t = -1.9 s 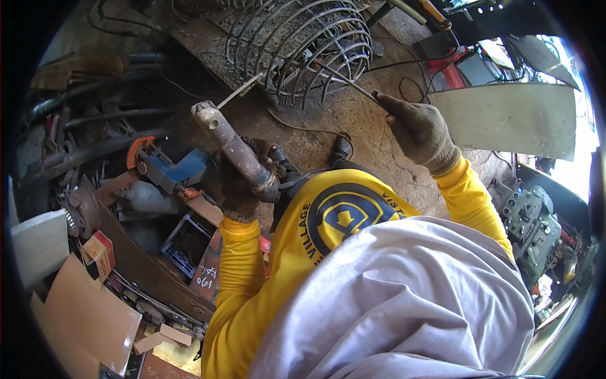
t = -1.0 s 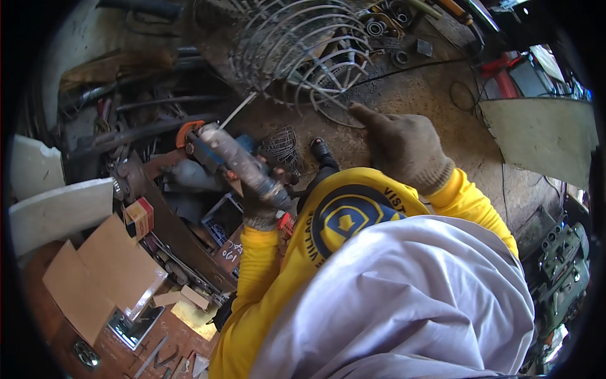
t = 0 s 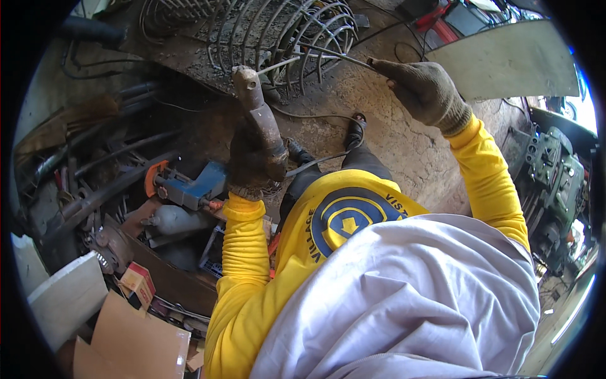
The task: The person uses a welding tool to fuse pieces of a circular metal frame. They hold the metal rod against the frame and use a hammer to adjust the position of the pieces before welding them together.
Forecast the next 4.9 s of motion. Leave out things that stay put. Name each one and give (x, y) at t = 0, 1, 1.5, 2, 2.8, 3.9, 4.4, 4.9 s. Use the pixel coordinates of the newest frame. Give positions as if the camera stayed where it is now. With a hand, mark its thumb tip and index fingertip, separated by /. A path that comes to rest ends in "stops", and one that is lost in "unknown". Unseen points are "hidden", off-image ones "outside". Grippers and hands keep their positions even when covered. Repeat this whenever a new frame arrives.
welding electrode holder: (260, 116) (218, 157) (233, 145) (239, 141) (257, 128) (246, 130) (258, 123) (254, 122)
left hand: (281, 143)/(267, 126) (254, 156)/(252, 151) (272, 155)/(253, 145) (265, 147)/(256, 143) (281, 140)/(264, 127) (284, 148)/(264, 136) (289, 139)/(262, 121) (291, 145)/(267, 126)
right hand: (395, 84)/(374, 63) (379, 94)/(360, 68) (384, 89)/(363, 67) (386, 88)/(365, 67) (387, 87)/(366, 67) (387, 86)/(368, 66) (389, 87)/(370, 64) (392, 86)/(383, 73)

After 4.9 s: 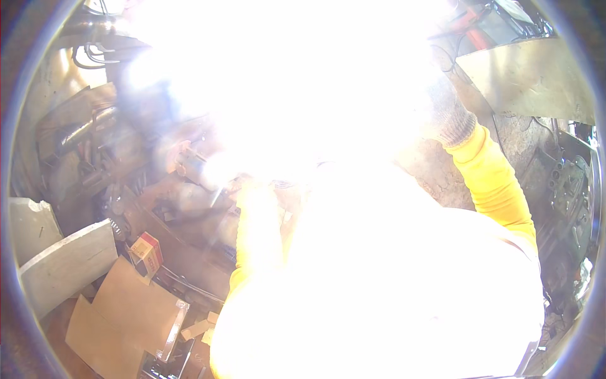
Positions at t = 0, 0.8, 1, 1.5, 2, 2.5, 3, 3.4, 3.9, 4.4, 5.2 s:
welding electrode holder: (259, 119) (250, 118) (261, 117) (266, 112) (261, 114) (256, 117) (269, 109) (262, 114) (252, 121) (241, 130) (245, 134)
thin metal rod: (331, 61) (332, 62) (332, 61) (335, 62) (356, 70) (349, 65) (343, 61) (367, 73) (355, 66) (343, 59) (345, 57)
left hand: (290, 144)/(269, 124) (285, 147)/(269, 131) (289, 140)/(273, 126) (293, 138)/(274, 121) (289, 141)/(271, 124) (285, 142)/(269, 124) (299, 137)/(278, 121) (292, 136)/(273, 117) (277, 134)/(255, 115) (262, 127)/(244, 111) (278, 143)/(264, 132)
right hand: (394, 92)/(385, 77) (383, 91)/(363, 69) (383, 90)/(362, 69) (383, 89)/(364, 70) (384, 88)/(370, 71) (392, 90)/(372, 70) (390, 90)/(369, 69) (392, 88)/(378, 73) (389, 88)/(376, 74) (388, 88)/(370, 68) (390, 80)/(374, 61)

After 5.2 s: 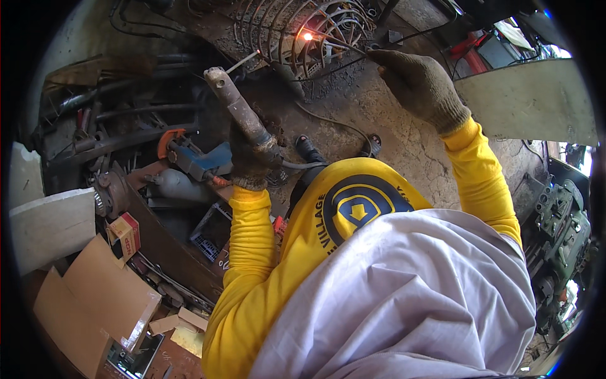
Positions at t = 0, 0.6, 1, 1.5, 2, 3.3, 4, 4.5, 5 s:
welding electrode holder: (241, 113) (248, 98) (204, 110) (203, 15) outside outside outside outside outside
thin metal rod: (346, 46) (303, 103) (263, 112) (245, 35) (259, 38) (262, 34) (263, 33) (270, 33) (272, 36)
steel hammer: hidden outside outside outside (310, 92) (328, 98) (344, 86) (339, 74) (336, 88)
left hand: (272, 125)/(260, 115) (274, 100)/(282, 89) (233, 112)/(223, 94) (221, 33)/(242, 23) (244, 6)/outside (246, 4)/outside (250, 5)/outside outside (254, 4)/outside
right hand: (384, 70)/(371, 52) (344, 92)/(334, 79) outside (411, 3)/outside (322, 122)/(330, 113) (325, 127)/(334, 110) (324, 107)/(322, 104) (329, 103)/(323, 99) (326, 112)/(335, 100)

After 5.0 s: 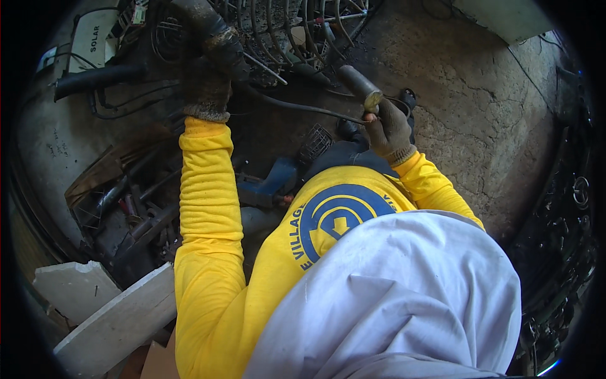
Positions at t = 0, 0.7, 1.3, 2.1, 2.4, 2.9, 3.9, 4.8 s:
welding electrode holder: (212, 33) (212, 31) (210, 30) (193, 29) (190, 30) (213, 30) (286, 189) (310, 192)
thin metal rod: (259, 63) (259, 64) (259, 65) (255, 66) (252, 67) (274, 72) (354, 170) (362, 177)
steel hammer: (362, 90) (322, 111) (317, 117) (339, 113) (342, 95) (406, 7) outside (483, 102)
left hand: (216, 43)/(215, 33) (223, 50)/(216, 33) (216, 46)/(212, 29) (208, 50)/(204, 33) (214, 49)/(203, 33) (231, 45)/(227, 35) (327, 163)/(305, 165) (327, 187)/(314, 182)
right hand: (363, 116)/(364, 97) (344, 123)/(344, 95) (343, 131)/(340, 100) (358, 127)/(353, 96) (357, 115)/(357, 87) (414, 41)/(414, 27) outside (485, 117)/(486, 114)

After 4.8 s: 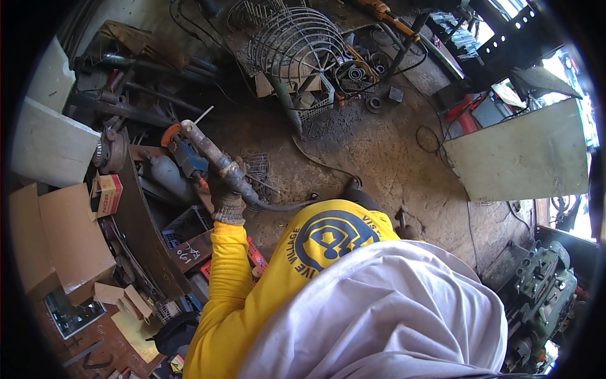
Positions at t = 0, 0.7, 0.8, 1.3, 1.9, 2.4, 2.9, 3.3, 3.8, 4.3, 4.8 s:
welding electrode holder: (218, 159) (218, 108) (220, 92) (233, 43) (239, 33) (231, 34) (231, 33) (239, 32) (253, 18) stops
thin metal rod: (256, 180) (259, 139) (256, 125) (247, 85) (255, 69) (253, 65) (253, 65) (253, 66) (265, 59) (260, 62) (257, 60)
steel hammer: (401, 214) (398, 186) (397, 187) (368, 205) (370, 235) (403, 201) (340, 140) (295, 107) (298, 121) (292, 103) (288, 102)
left hand: (229, 164)/(225, 158) (233, 114)/(234, 110) (238, 103)/(236, 97) (239, 68)/(240, 52) (251, 42)/(250, 39) (251, 46)/(246, 40) (248, 41)/(242, 36) (249, 41)/(247, 35) (268, 38)/(269, 29) (263, 35)/(270, 32) (254, 29)/(264, 27)
right hand: (395, 226)/(399, 226) (395, 198)/(399, 202) (394, 199)/(396, 203) (358, 216)/(363, 220) (359, 242)/(363, 248) (395, 210)/(396, 215) (352, 161)/(352, 142) (316, 131)/(317, 108) (302, 140)/(310, 128) (291, 123)/(303, 114) (287, 123)/(299, 113)

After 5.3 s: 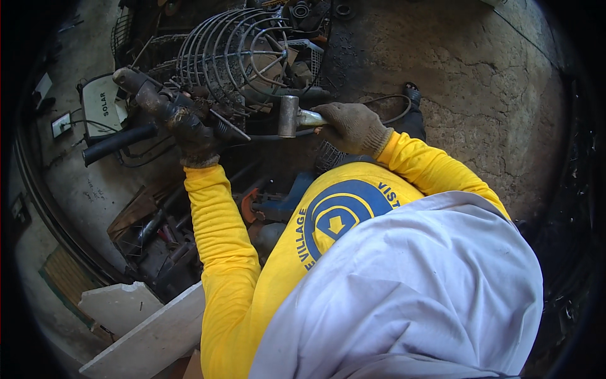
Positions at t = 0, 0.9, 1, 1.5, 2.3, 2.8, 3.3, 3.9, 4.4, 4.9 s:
welding electrode holder: (165, 108) (165, 107) (167, 105) (175, 100) (171, 130) (174, 110) (178, 102) stops
thin metal rod: (221, 117) (225, 116) (226, 115) (235, 114) (227, 133) (232, 120) stops
steel hammer: (295, 117) (292, 119) (288, 126) (285, 123) (292, 119) (276, 140) (268, 131) (283, 85) (286, 106) (271, 133)
left hand: (181, 106)/(190, 93) (193, 107)/(189, 94) (199, 105)/(191, 93) (207, 100)/(198, 91) (200, 127)/(191, 118) (202, 107)/(191, 99) (208, 102)/(187, 91) (207, 102)/(188, 91) (209, 102)/(185, 91) (198, 109)/(192, 99)
right hand: (320, 131)/(316, 111) (315, 134)/(310, 111) (314, 136)/(308, 113) (308, 138)/(303, 115) (319, 127)/(310, 108) (300, 141)/(293, 118) (288, 146)/(286, 121) (292, 117)/(304, 107) (301, 128)/(309, 115) (291, 146)/(298, 129)

